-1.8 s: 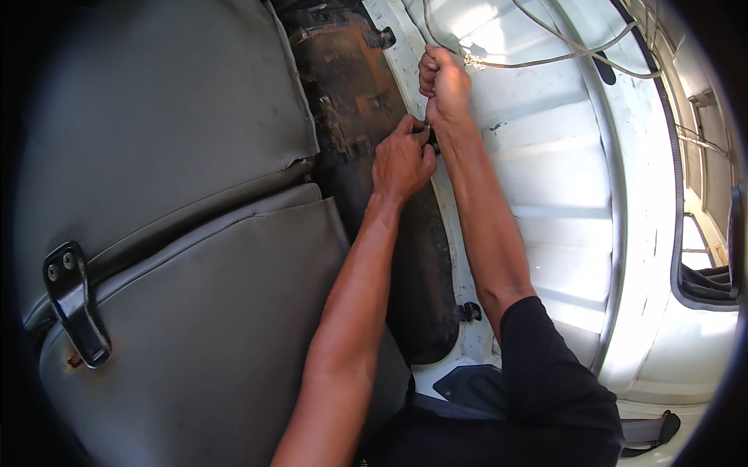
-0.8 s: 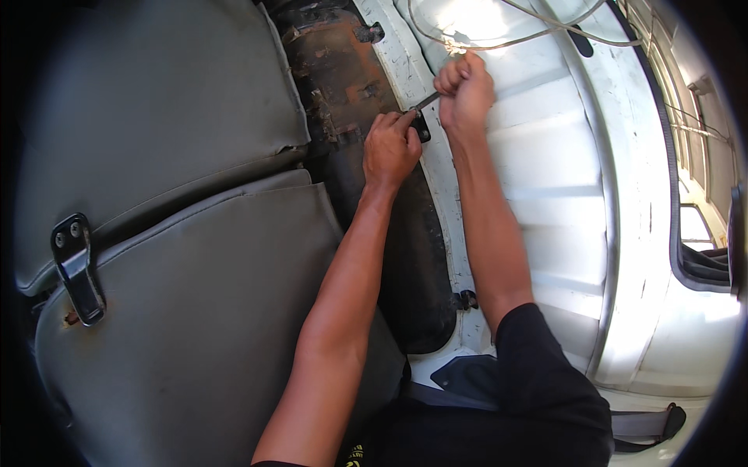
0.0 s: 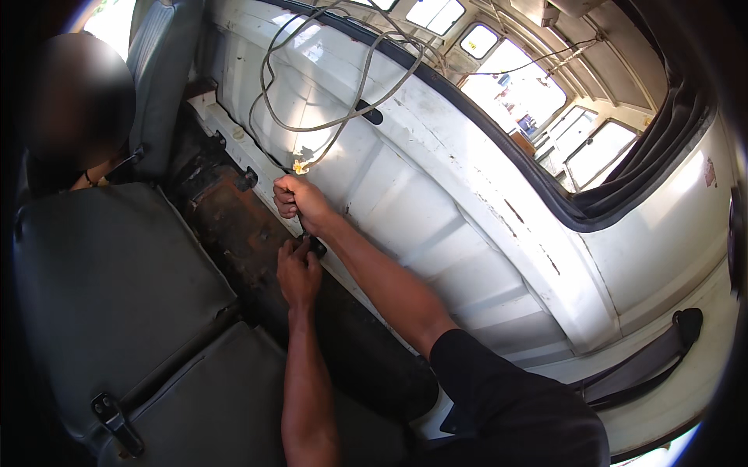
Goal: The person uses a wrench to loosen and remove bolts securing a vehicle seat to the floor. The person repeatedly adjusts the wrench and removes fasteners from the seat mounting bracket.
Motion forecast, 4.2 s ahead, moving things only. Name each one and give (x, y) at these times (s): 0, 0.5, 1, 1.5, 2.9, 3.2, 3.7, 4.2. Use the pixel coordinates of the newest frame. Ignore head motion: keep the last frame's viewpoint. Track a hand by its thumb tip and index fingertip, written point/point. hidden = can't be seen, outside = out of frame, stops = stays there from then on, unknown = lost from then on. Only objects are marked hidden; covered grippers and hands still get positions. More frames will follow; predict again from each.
metal wrench: (300, 222) (302, 227) (307, 233) (267, 233) (273, 228) (269, 136) (256, 138) (245, 145)
left hand: (307, 254)/(306, 238) (311, 256)/(311, 243) (308, 248)/(304, 239) (280, 238)/(285, 246) (288, 232)/(288, 238) (297, 232)/(291, 230) (294, 236)/(295, 236) (295, 236)/(297, 237)
right hand: (275, 181)/(291, 197) (281, 185)/(298, 203) (312, 186)/(326, 210) (276, 170)/(267, 174) (265, 216)/(253, 211) (252, 150)/(255, 154) (244, 153)/(245, 156) (242, 152)/(246, 152)

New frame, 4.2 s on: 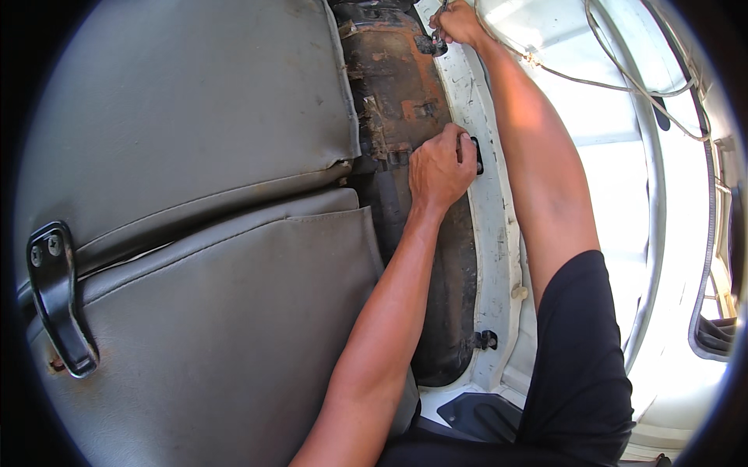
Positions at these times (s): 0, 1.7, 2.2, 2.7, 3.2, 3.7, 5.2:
metal wrench: (441, 16) (460, 45) (448, 52) (437, 60) (445, 37) stops
left hand: (465, 135)/(463, 137) (453, 130)/(453, 134) (445, 130)/(443, 130) (347, 108)/(354, 80) (350, 125)/(358, 89) (350, 123)/(362, 92) (348, 122)/(363, 94)
right hand: (434, 20)/(437, 23) (462, 49)/(467, 44) (456, 28)/(452, 26) (431, 76)/(438, 67) (461, 42)/(459, 45) (459, 38)/(462, 44) (465, 33)/(462, 38)

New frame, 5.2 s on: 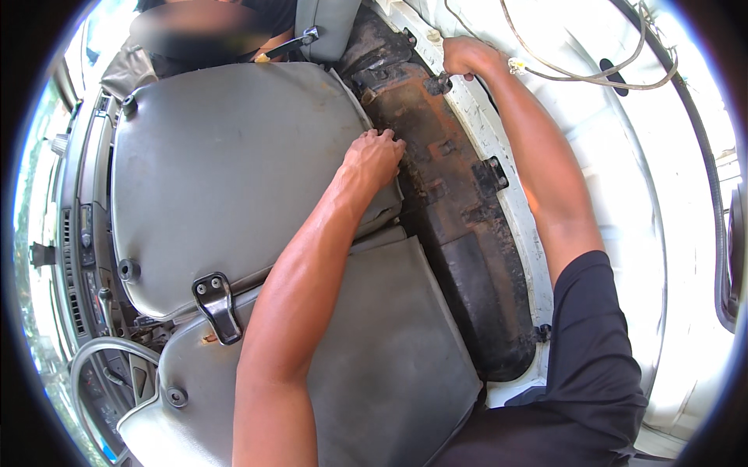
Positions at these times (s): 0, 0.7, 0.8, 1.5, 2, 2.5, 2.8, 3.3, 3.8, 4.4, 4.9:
metal wrench: (446, 72) (447, 73) (447, 73) (447, 73) (452, 89) (451, 82) (450, 78) (449, 72) (449, 89) (450, 72) (449, 89)
right hand: (456, 63)/(457, 67) (462, 81)/(464, 79) (455, 104)/(454, 96) (451, 66)/(456, 68) (459, 106)/(461, 96) (462, 70)/(460, 69) (459, 66)/(460, 66) (454, 61)/(457, 63) (454, 110)/(459, 99) (459, 63)/(458, 62) (457, 100)/(455, 95)

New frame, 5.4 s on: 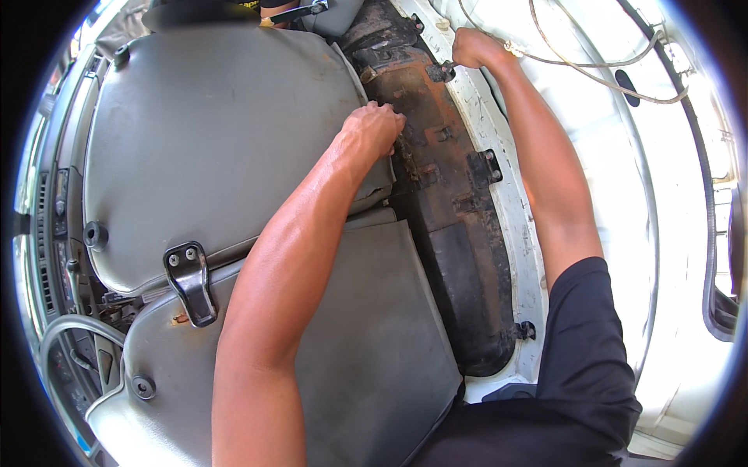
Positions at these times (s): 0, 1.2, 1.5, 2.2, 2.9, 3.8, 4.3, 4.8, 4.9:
left hand: (385, 152)/(394, 123) (393, 157)/(390, 128) (403, 154)/(395, 129) (409, 147)/(403, 124) (402, 146)/(401, 129) (404, 148)/(407, 128) stops
right hand: (459, 53)/(463, 52) (465, 55)/(469, 49) (465, 51)/(471, 49) (462, 91)/(468, 88) (465, 57)/(464, 56) (464, 59)/(464, 57) (455, 74)/(461, 70) (468, 60)/(458, 55) (470, 60)/(459, 57)

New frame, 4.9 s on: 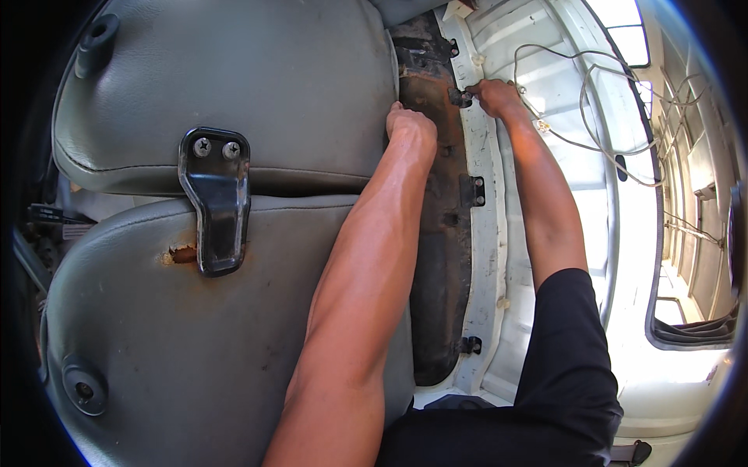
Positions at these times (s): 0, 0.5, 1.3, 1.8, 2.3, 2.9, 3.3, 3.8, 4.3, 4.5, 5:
metal wrench: (477, 90) (477, 91) (476, 92) (471, 99) (478, 87) (485, 87) (473, 85) (488, 88) (475, 79) (488, 116) (491, 83)
right hand: (482, 99)/(473, 92) (471, 97)/(469, 93) (478, 98)/(470, 91) (469, 101)/(471, 103) (469, 93)/(470, 92) (481, 97)/(472, 91) (471, 96)/(466, 92) (482, 97)/(470, 92) (468, 89)/(463, 89) (476, 106)/(479, 103) (482, 95)/(472, 92)

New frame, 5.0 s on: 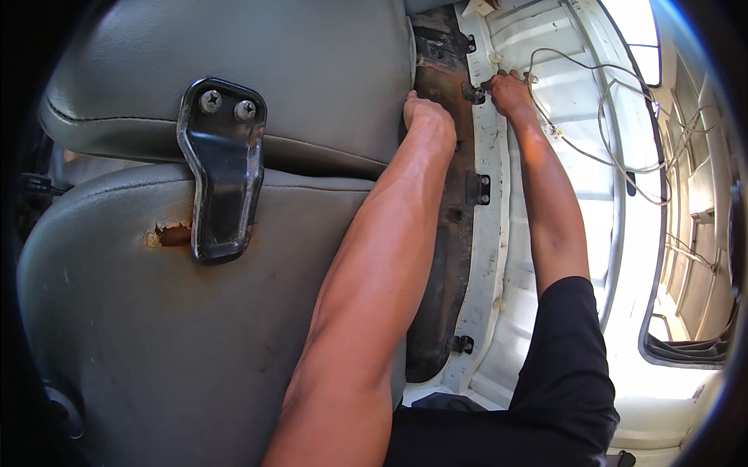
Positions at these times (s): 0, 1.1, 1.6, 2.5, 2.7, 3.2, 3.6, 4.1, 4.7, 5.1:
metal wrench: (505, 81) (492, 84) (490, 101) (486, 91) (490, 96) (497, 99) (505, 92) (491, 83) (493, 86) (485, 111)
left hand: (430, 147)/(432, 126) (409, 140)/(408, 130) (405, 146)/(404, 124) (416, 149)/(416, 126) (429, 149)/(426, 128) (429, 148)/(427, 130) (424, 151)/(425, 130) (424, 151)/(424, 131) stops
right hand: (495, 91)/(485, 88) (483, 89)/(478, 92) (483, 101)/(482, 90) (489, 91)/(486, 81) (495, 103)/(495, 93) (499, 92)/(501, 91) (510, 91)/(517, 76) (493, 78)/(490, 80) (487, 77)/(487, 85) (489, 101)/(485, 99)

